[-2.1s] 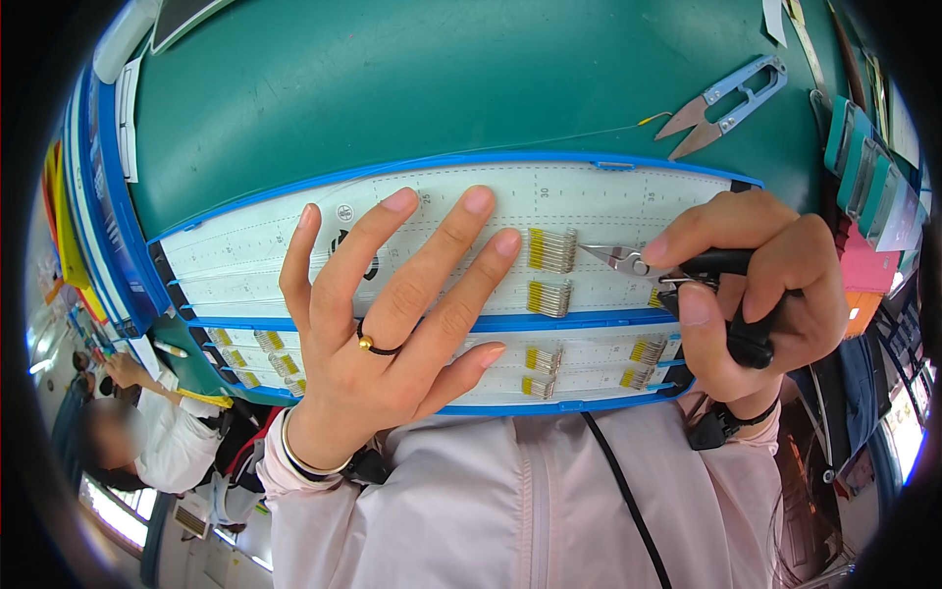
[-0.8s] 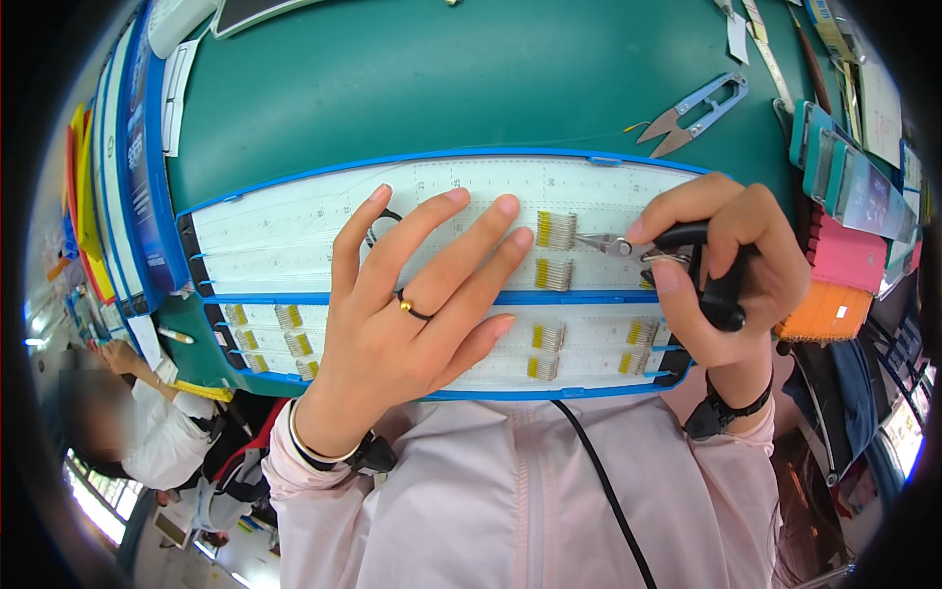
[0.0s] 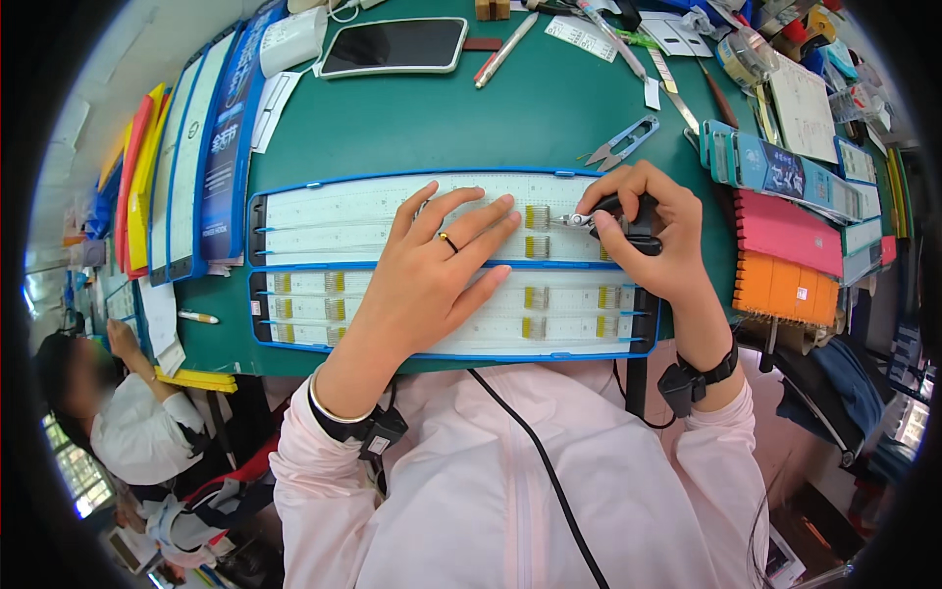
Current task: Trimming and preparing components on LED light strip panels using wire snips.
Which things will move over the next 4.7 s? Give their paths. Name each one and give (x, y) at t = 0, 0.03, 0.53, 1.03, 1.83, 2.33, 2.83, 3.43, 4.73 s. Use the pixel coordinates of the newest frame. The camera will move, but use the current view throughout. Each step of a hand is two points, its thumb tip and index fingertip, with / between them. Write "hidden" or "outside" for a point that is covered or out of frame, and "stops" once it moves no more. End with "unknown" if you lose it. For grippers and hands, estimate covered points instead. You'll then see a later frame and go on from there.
black-handled needle-nose pliers: (596, 224) (596, 223) (611, 201) (652, 162) (681, 158) (683, 159) (659, 180) (661, 180) (670, 229)
left hand: (497, 267)/(514, 220) (497, 266)/(515, 220) (493, 261)/(513, 212) (487, 252)/(490, 197) (551, 159)/(552, 154) (522, 138)/(535, 124) (567, 165)/(568, 149) (568, 164)/(563, 159) (596, 301)/(576, 239)
right hand: (601, 218)/(634, 218) (601, 218)/(634, 218) (609, 195)/(642, 194) (645, 146)/(672, 157) (668, 142)/(694, 157) (667, 145)/(693, 158) (658, 163)/(685, 174) (663, 160)/(686, 174) (671, 229)/(704, 222)

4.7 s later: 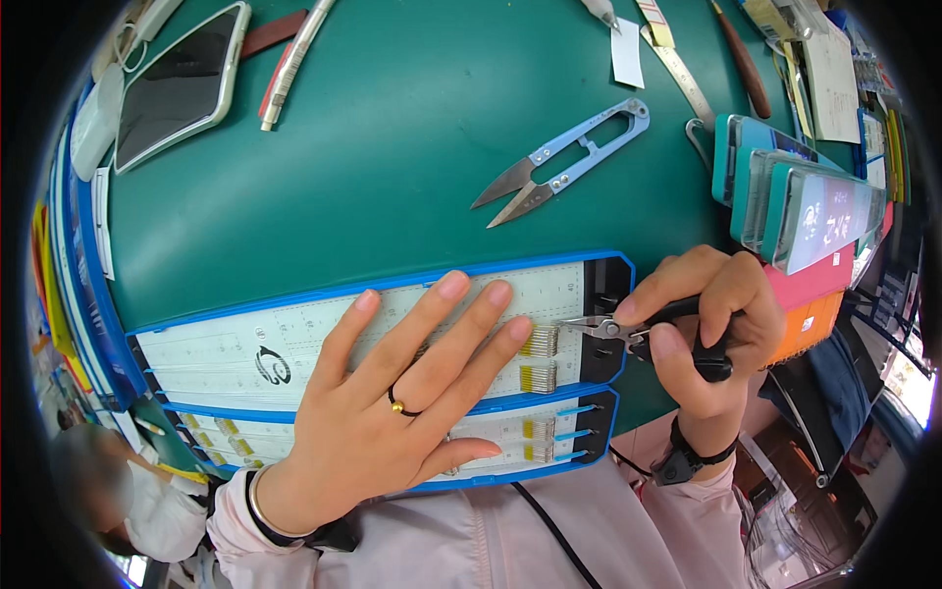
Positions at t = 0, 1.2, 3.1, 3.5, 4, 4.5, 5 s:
black-handled needle-nose pliers: (645, 331) (640, 329) (644, 330) (667, 334) (589, 388) (532, 375) (519, 375)
left hand: (517, 451)/(493, 330) (510, 436)/(485, 326) (511, 434)/(491, 325) (408, 442)/(356, 329) (421, 449)/(384, 342) unknown
right hand: (646, 326)/(703, 330) (656, 328)/(712, 322) (650, 325)/(712, 321) (673, 343)/(732, 319) (592, 422)/(692, 380) (523, 406)/(601, 391) (516, 437)/(581, 388)

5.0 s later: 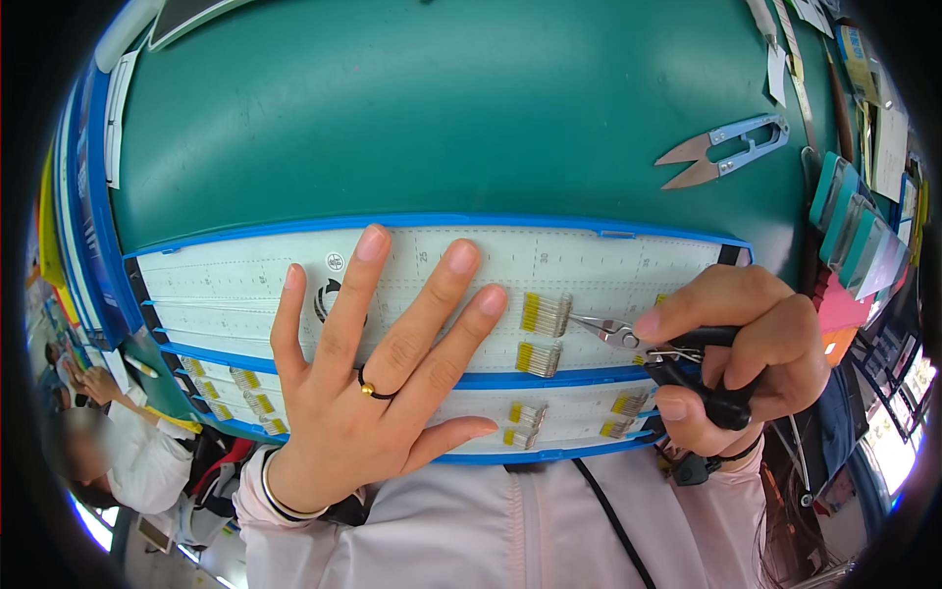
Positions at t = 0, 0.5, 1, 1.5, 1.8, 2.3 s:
right hand: (646, 410)/(726, 363) (651, 400)/(726, 360) (637, 399)/(719, 355) (652, 384)/(718, 370) (665, 382)/(733, 363) (662, 383)/(732, 359)

